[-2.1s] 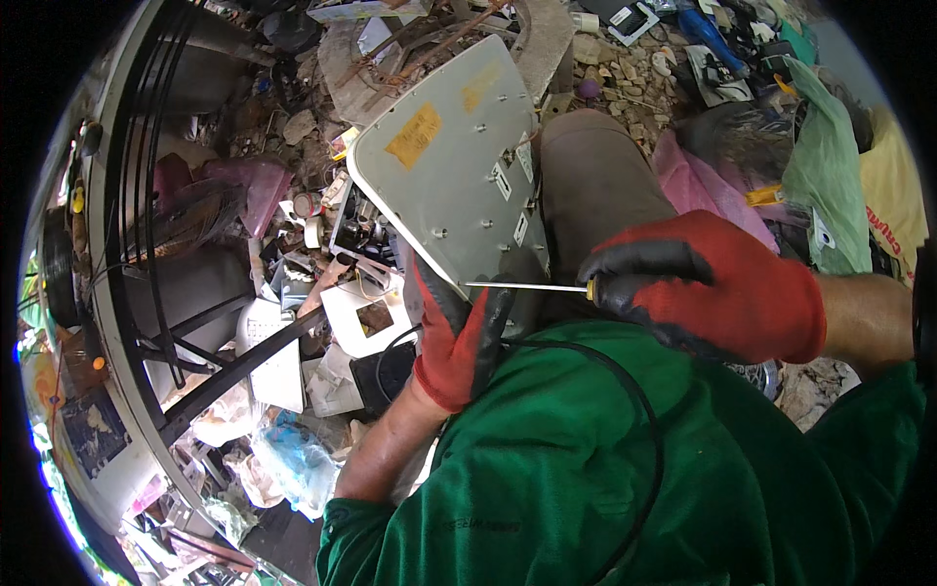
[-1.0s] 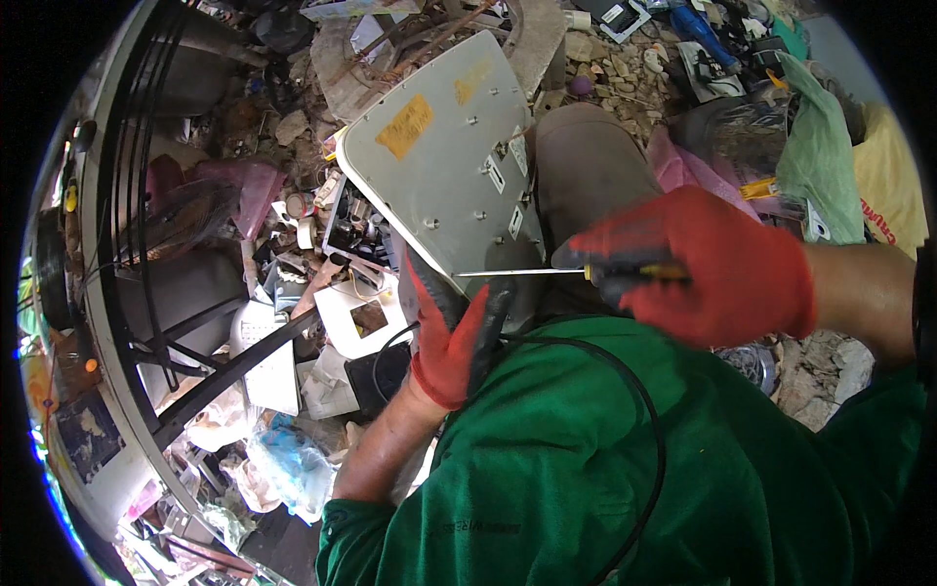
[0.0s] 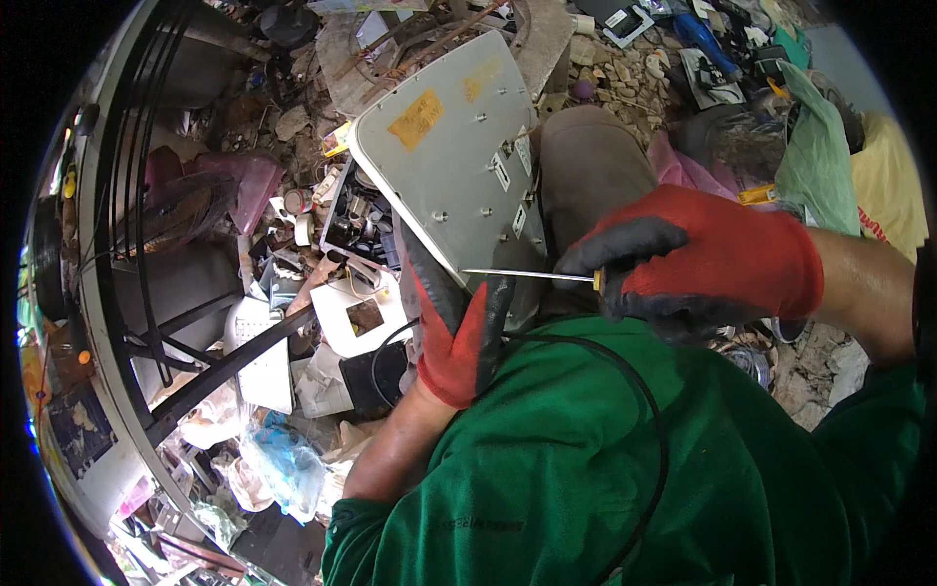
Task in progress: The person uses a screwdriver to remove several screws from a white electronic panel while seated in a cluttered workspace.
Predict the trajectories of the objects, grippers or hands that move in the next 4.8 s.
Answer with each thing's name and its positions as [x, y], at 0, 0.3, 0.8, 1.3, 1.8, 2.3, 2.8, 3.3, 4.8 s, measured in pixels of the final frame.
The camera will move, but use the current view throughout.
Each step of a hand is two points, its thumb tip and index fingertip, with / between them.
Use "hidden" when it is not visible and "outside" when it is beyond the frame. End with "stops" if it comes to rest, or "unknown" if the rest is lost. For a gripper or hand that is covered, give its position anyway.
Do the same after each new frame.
black and yellow screwdriver: [602, 280] [568, 262] [601, 267] [599, 273] [605, 262] [602, 273] [601, 274] [597, 281] [593, 269]
left hand: [494, 300]/[484, 257] [484, 297]/[426, 239] [480, 299]/[474, 253] [479, 296]/[402, 237] [486, 294]/[456, 241] [489, 314]/[511, 265] [492, 315]/[507, 260] [488, 307]/[503, 254] [482, 299]/[495, 251]
right hand: [634, 310]/[590, 296] [622, 280]/[585, 244] [692, 299]/[638, 272] [655, 318]/[628, 265] [654, 290]/[626, 246] [685, 284]/[644, 269] [679, 307]/[640, 248] [659, 328]/[652, 260] [665, 307]/[651, 263]

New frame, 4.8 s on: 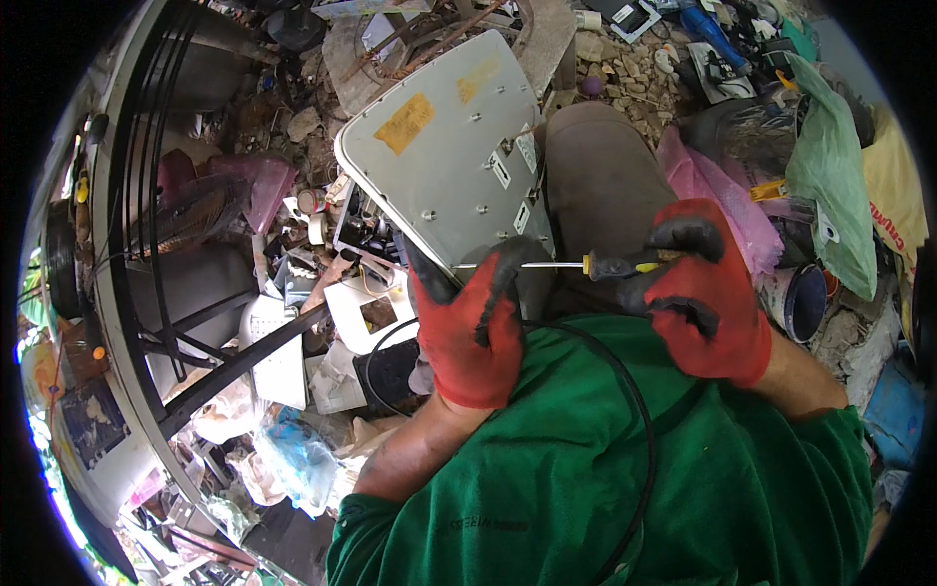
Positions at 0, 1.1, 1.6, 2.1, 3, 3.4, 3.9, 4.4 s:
black and yellow screwdriver: [591, 265] [603, 287] [603, 278] [606, 275] [598, 258] [580, 266] [606, 270] [596, 264]
left hand: [484, 296]/[496, 249] [489, 291]/[487, 248] [484, 290]/[441, 247] [485, 280]/[444, 238] [480, 275]/[439, 237] [476, 280]/[434, 238] [494, 283]/[480, 243] [483, 280]/[420, 232]
right hand: [667, 304]/[649, 259] [644, 294]/[605, 282] [638, 313]/[599, 269] [640, 310]/[614, 295] [636, 271]/[620, 252] [633, 299]/[616, 286] [678, 253]/[649, 260] [679, 306]/[643, 249]

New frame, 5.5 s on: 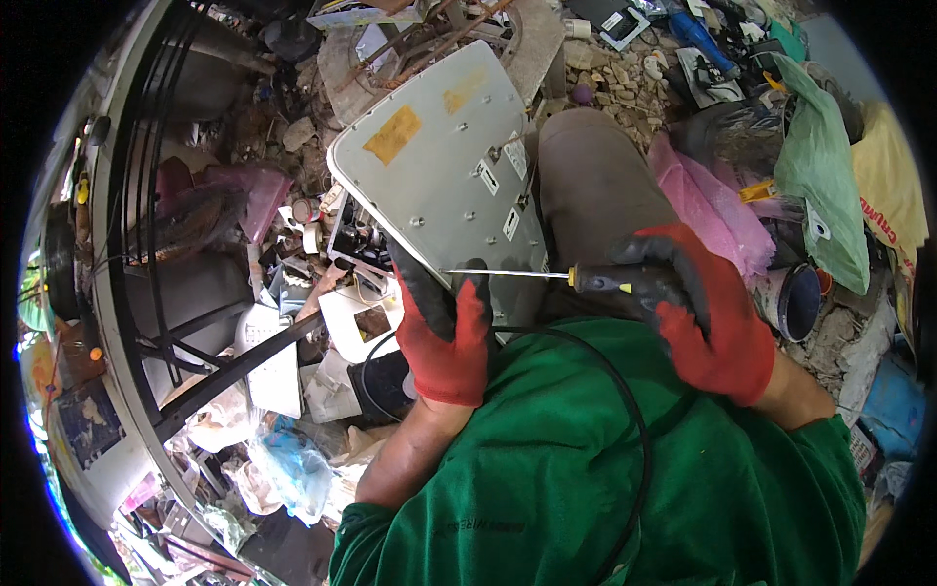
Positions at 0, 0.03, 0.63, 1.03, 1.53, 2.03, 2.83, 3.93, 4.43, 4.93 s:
white-grey electronic panel: [444, 170] [444, 168] [440, 172] [444, 168] [441, 169] [439, 171] [441, 170] [447, 168] [452, 171] [468, 159]
black and yellow screwdriver: [578, 277] [578, 276] [569, 265] [575, 258] [573, 261] [566, 270] [574, 251] [571, 264] [570, 245] [596, 247]
left hand: [467, 285]/[419, 246] [467, 283]/[416, 244] [469, 282]/[413, 239] [472, 279]/[415, 240] [472, 282]/[417, 242] [478, 282]/[414, 240] [474, 286]/[414, 243] [466, 283]/[408, 241] [447, 289]/[400, 244] [447, 284]/[437, 260]
right hand: [662, 304]/[641, 253] [661, 306]/[640, 254] [664, 295]/[635, 228] [660, 280]/[643, 222] [653, 298]/[643, 236] [662, 304]/[627, 240] [671, 290]/[641, 211] [652, 291]/[633, 239] [644, 283]/[621, 221] [666, 276]/[660, 254]

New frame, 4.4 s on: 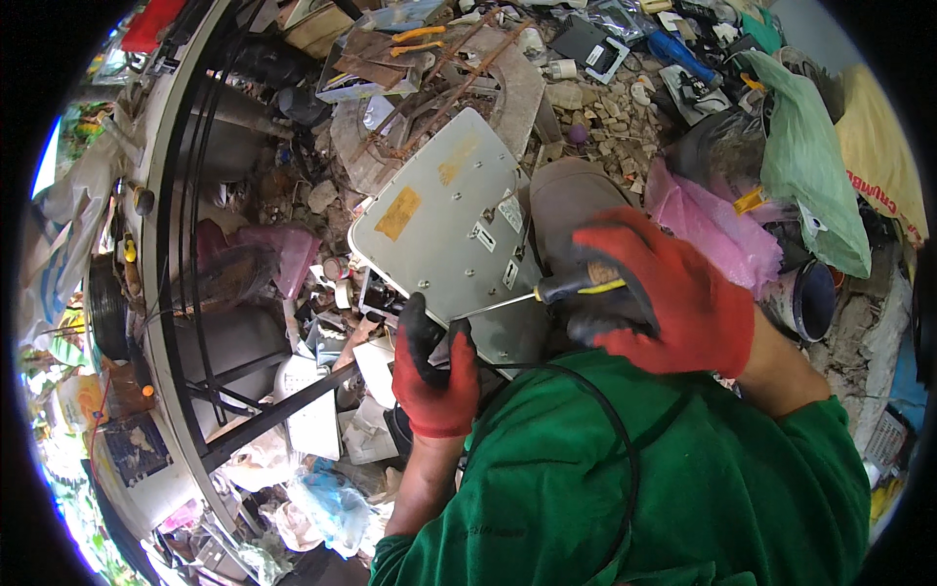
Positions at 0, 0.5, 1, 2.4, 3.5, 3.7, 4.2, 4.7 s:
black and yellow screwdriver: [543, 292] [570, 289] [608, 231] [583, 347] [584, 343] [584, 342] [586, 343] [583, 335]
left hand: [458, 335]/[415, 300] [456, 331]/[446, 312] [330, 341]/[304, 323] [502, 351]/[467, 323] [499, 345]/[470, 320] [501, 347]/[470, 314] [499, 346]/[469, 303] [499, 339]/[476, 308]
right hand: [614, 314]/[580, 266] [640, 305]/[625, 287] [643, 240]/[626, 233] [631, 373]/[606, 330] [624, 335]/[599, 342] [630, 364]/[585, 330] [605, 351]/[585, 347] [634, 353]/[598, 324]

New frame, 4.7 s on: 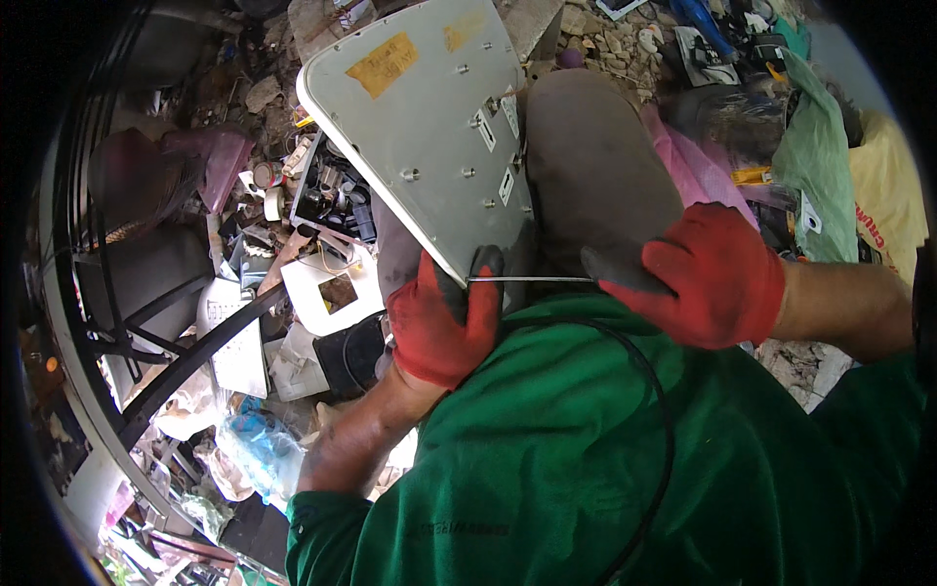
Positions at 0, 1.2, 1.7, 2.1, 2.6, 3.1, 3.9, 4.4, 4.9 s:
black and yellow screwdriver: [596, 280] [586, 283] [586, 278] [610, 290] [612, 279] [610, 295] [613, 284] [606, 285] [619, 277]
left hand: [478, 270]/[451, 226] [475, 269]/[443, 228] [474, 267]/[448, 230] [475, 269]/[450, 229] [476, 298]/[454, 260] [483, 300]/[502, 265] [478, 293]/[478, 262] [480, 279]/[424, 235] [477, 274]/[430, 232]
right hand: [653, 311]/[621, 270] [632, 308]/[613, 280] [640, 295]/[602, 263] [633, 309]/[583, 272] [648, 290]/[601, 244] [683, 300]/[635, 316] [681, 318]/[631, 256] [653, 296]/[605, 282] [651, 301]/[607, 270]

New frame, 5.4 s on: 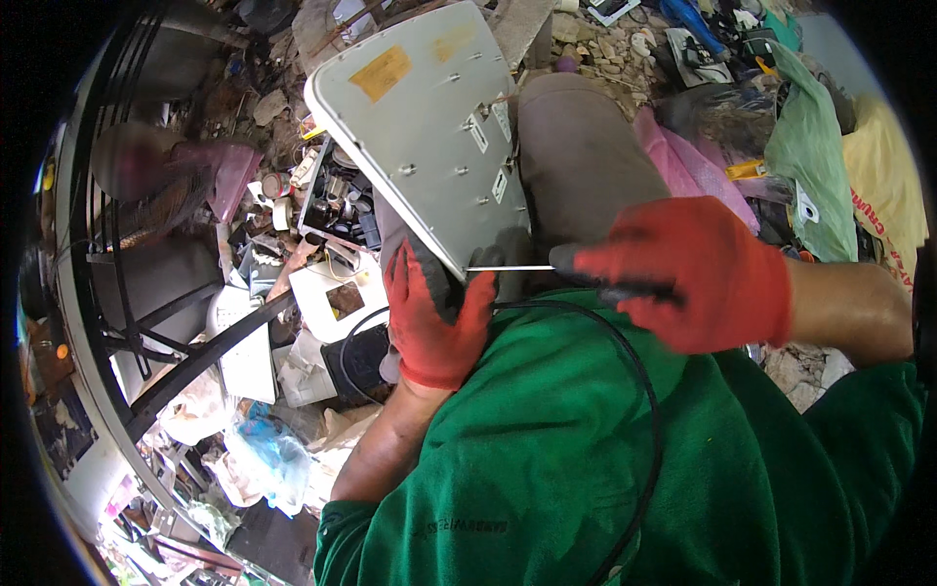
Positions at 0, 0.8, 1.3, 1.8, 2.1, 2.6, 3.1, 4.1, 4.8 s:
black and yellow screwdriver: [578, 268] [570, 268] [605, 266] [599, 274] [598, 277] [609, 273] [594, 270] [617, 275] [611, 270]
left hand: [474, 271]/[428, 228] [477, 272]/[422, 226] [498, 291]/[496, 255] [492, 292]/[495, 253] [492, 286]/[472, 238] [498, 284]/[467, 232] [500, 291]/[420, 221] [488, 287]/[484, 246] [491, 291]/[471, 244]
right hand: [628, 300]/[591, 256] [611, 300]/[593, 275] [657, 269]/[614, 249] [649, 321]/[607, 288] [641, 323]/[608, 267] [650, 290]/[615, 294] [657, 292]/[616, 262] [672, 296]/[624, 275] [653, 296]/[622, 256]

